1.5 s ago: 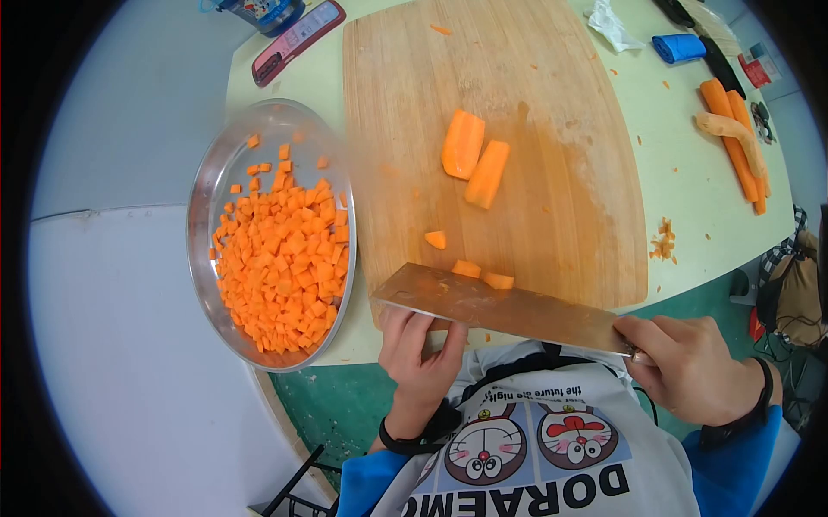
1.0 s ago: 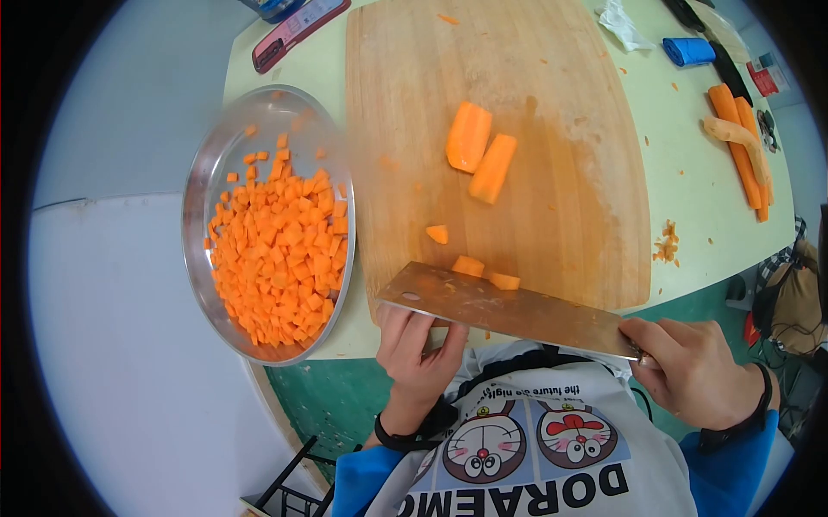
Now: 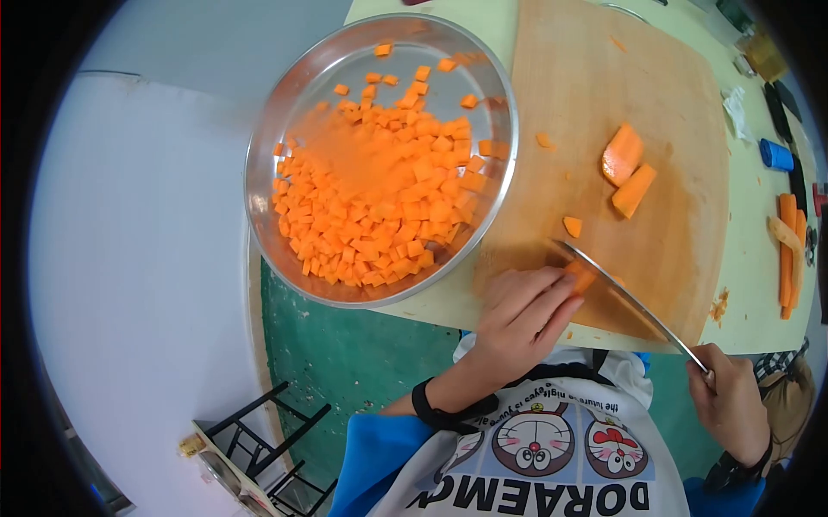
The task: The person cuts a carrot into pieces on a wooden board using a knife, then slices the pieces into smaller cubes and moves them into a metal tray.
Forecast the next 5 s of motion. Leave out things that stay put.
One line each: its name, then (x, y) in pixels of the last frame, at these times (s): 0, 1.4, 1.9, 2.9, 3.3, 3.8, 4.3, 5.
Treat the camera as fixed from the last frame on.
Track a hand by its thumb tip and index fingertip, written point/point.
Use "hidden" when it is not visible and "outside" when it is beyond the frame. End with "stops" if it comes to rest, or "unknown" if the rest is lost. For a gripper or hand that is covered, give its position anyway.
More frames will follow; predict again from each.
steel cleaver knife: (637, 305) (630, 303) (610, 317) (617, 304) (627, 313) (613, 321) stops
left hand: (571, 298)/(568, 279) (570, 295)/(568, 280) (559, 302)/(561, 286) (563, 296)/(563, 280) (563, 300)/(557, 279) (554, 301)/(559, 288) stops
right hand: (691, 379)/(694, 363) (685, 375)/(690, 362) (680, 386)/(690, 367) (674, 377)/(690, 365) (685, 386)/(692, 374) (679, 391)/(688, 376) (685, 392)/(690, 368) (681, 399)/(687, 366)

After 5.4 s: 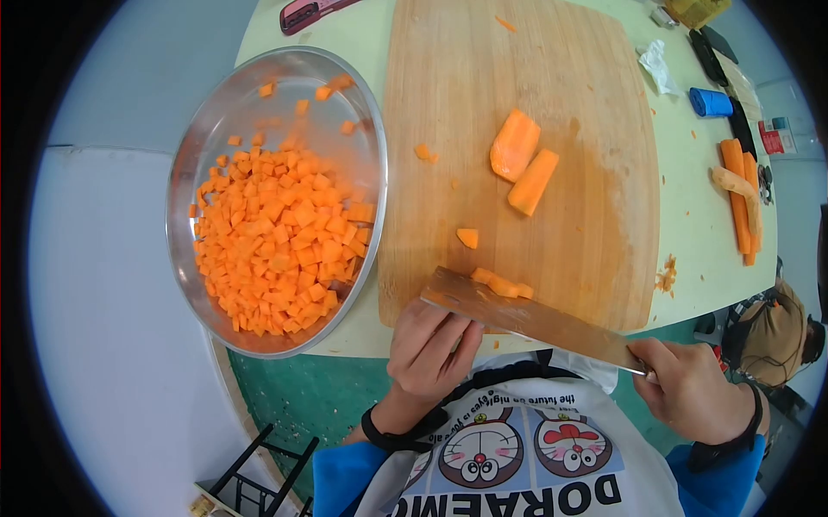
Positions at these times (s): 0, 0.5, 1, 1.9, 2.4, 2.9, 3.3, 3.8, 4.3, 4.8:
steel cleaver knife: (537, 322) (531, 312) (546, 304) (554, 331) (572, 292) (558, 315) (576, 296) (594, 285) (597, 282) (584, 296)
thick carrot chunk: hidden hidden (479, 295) (362, 339) (501, 293) (493, 289) (497, 289) (479, 287) (481, 296) (477, 284)
small carrot wedge: (523, 291) (523, 291) (523, 291) (509, 288) (535, 242) stops
small carrot piece: (483, 275) (483, 275) (483, 275) (497, 296) (518, 236) stops
rounded carrot piece: (503, 287) (503, 287) (524, 251) (530, 254) (548, 222) stops
left hand: (468, 318)/(464, 307) (475, 314)/(466, 301) (472, 315)/(463, 301) (377, 340)/(338, 331) (497, 308)/(495, 289) (488, 307)/(469, 293) (496, 307)/(481, 278) (488, 300)/(468, 281) (483, 309)/(473, 277) (483, 303)/(453, 270)
right hand: (636, 386)/(638, 361) (628, 375)/(634, 359) (634, 375)/(641, 364) (633, 384)/(639, 372) (650, 363)/(654, 352) (640, 378)/(643, 364) (649, 372)/(653, 355) (661, 368)/(663, 352) (665, 366)/(668, 351) (653, 377)/(657, 359)

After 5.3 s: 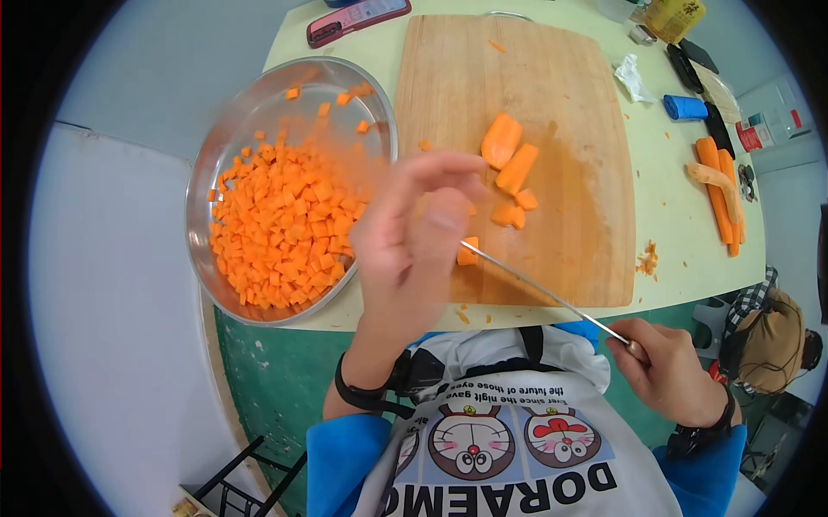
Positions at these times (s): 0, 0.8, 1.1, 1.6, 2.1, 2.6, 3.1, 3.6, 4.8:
steel cleaver knife: (546, 292) (531, 308) (533, 313) (537, 308) (539, 299) (538, 286) (577, 240) (588, 251) (553, 267)
left hand: (422, 178)/(452, 154) (483, 183)/(504, 183) (489, 184)/(509, 188) (479, 197)/(508, 196) (468, 206)/(512, 204) (442, 179)/(452, 152) (488, 263)/(468, 226) (488, 282)/(490, 232) (474, 278)/(461, 266)
right hand: (613, 355)/(615, 339) (600, 374)/(602, 347) (602, 374)/(603, 347) (605, 369)/(610, 348) (611, 354)/(617, 339) (612, 342)/(623, 335) (652, 328)/(660, 323) (657, 324)/(663, 321) (630, 336)/(634, 321)

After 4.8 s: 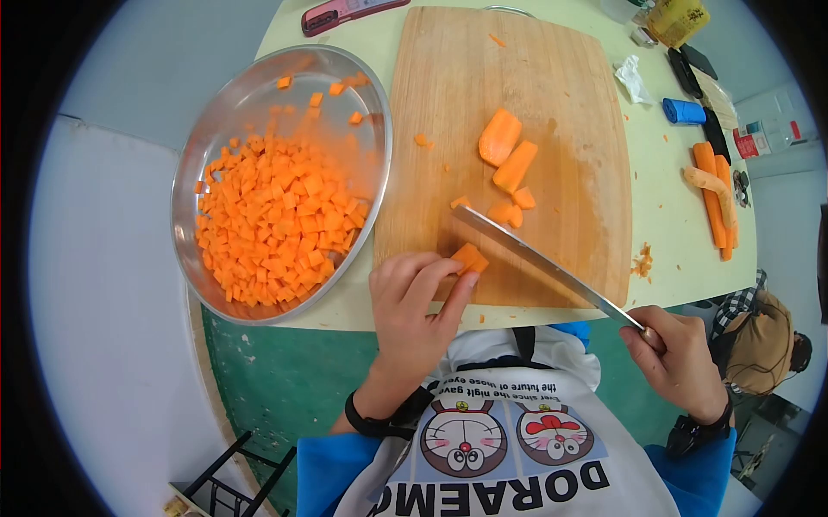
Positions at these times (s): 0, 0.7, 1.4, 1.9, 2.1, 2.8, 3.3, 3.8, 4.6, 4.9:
steel cleaver knife: (550, 268) (533, 298) (525, 304) (519, 308) (519, 308) (517, 295) (515, 285) (526, 285) stops
left hand: (470, 278)/(457, 265) (468, 275)/(458, 265) (459, 281)/(454, 271) (455, 287)/(449, 275) (458, 284)/(450, 272) (456, 272)/(448, 267) (453, 265)/(444, 262) (462, 171)/(488, 175) (442, 178)/(483, 172) (429, 187)/(464, 176)
right hand: (626, 339)/(630, 324) (613, 359)/(617, 341) unknown

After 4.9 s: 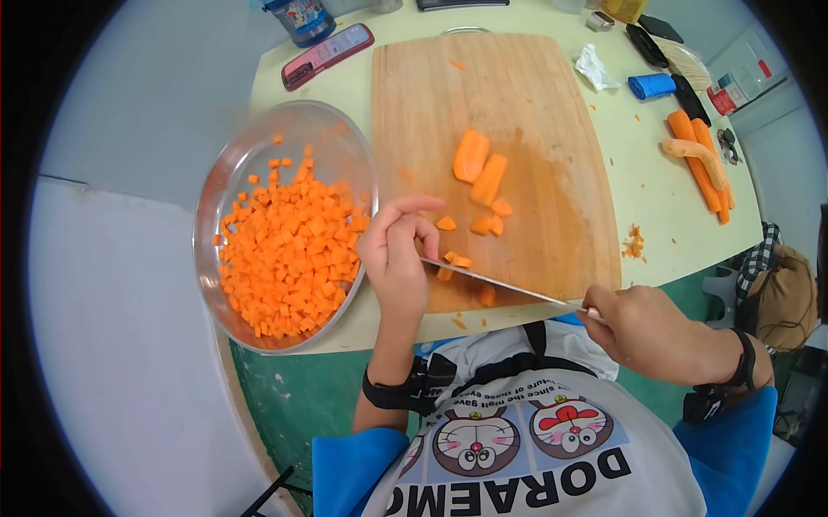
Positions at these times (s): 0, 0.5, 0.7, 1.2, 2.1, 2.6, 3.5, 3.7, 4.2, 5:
steel cleaver knife: (502, 284) (536, 223) (559, 216) (582, 217) (584, 226) (561, 229) (523, 311) (524, 312) (523, 313) (515, 305)
small carrot wedge: (486, 296) (486, 296) (486, 291) (496, 256) (467, 269) (453, 276) hidden hidden hidden (461, 265)
small carrot cube: hidden (452, 257) (451, 257) (451, 244) (451, 221) stops
left hand: (406, 215)/(435, 200) (489, 311)/(467, 269) (483, 310)/(461, 260) (489, 268)/(474, 221) (483, 275)/(471, 263) (459, 285)/(442, 263) (422, 244)/(460, 235) (423, 244)/(462, 238) (421, 244)/(459, 241) (411, 232)/(451, 230)
right hand: (585, 321)/(603, 315) (625, 297)/(634, 298) (643, 290)/(652, 294) (658, 289)/(664, 290) (659, 294)/(665, 291) (645, 295)/(647, 288) (597, 352)/(595, 326) (595, 353)/(592, 328) (592, 353)/(592, 332) (588, 345)/(595, 331)

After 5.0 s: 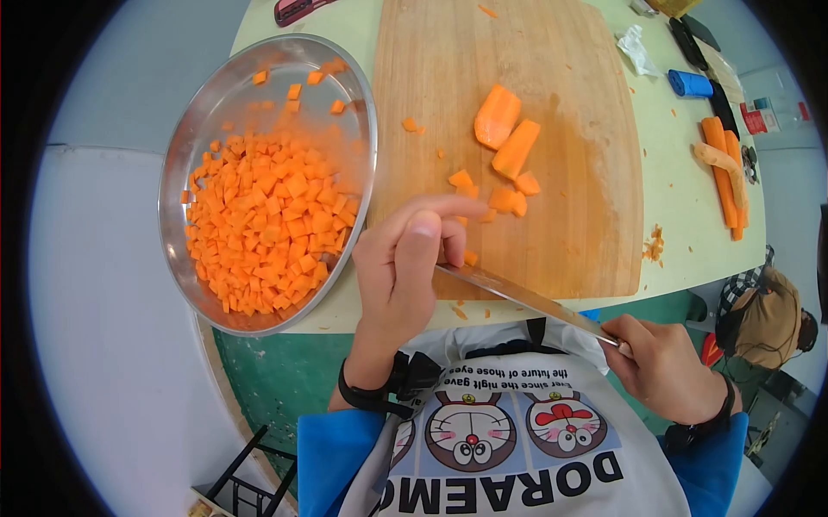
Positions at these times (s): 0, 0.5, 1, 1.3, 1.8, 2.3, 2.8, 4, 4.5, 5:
steel cleaver knife: (528, 300) (563, 247) (612, 222) (615, 227) (574, 239) (558, 242) (563, 244) (526, 294) (520, 315) (519, 313)
small carrot cube: (467, 190) (470, 193) (473, 195) (462, 174) (422, 247) (428, 255) hidden hidden hidden hidden
left hand: (426, 210)/(474, 209) (447, 263)/(424, 226) (480, 216)/(469, 185) (463, 184)/(456, 156) (430, 250)/(411, 241) (436, 273)/(412, 254) (473, 218)/(463, 208) (324, 288)/(326, 269) (419, 277)/(414, 275) (414, 273)/(410, 277)
right hand: (603, 356)/(613, 343) (654, 344)/(659, 333) (674, 312)/(679, 305) (675, 311)/(679, 303) (652, 315)/(658, 305) (641, 319)/(646, 308) (643, 322)/(653, 301) (624, 349)/(627, 324) (620, 350)/(622, 325) (619, 346)/(618, 321)

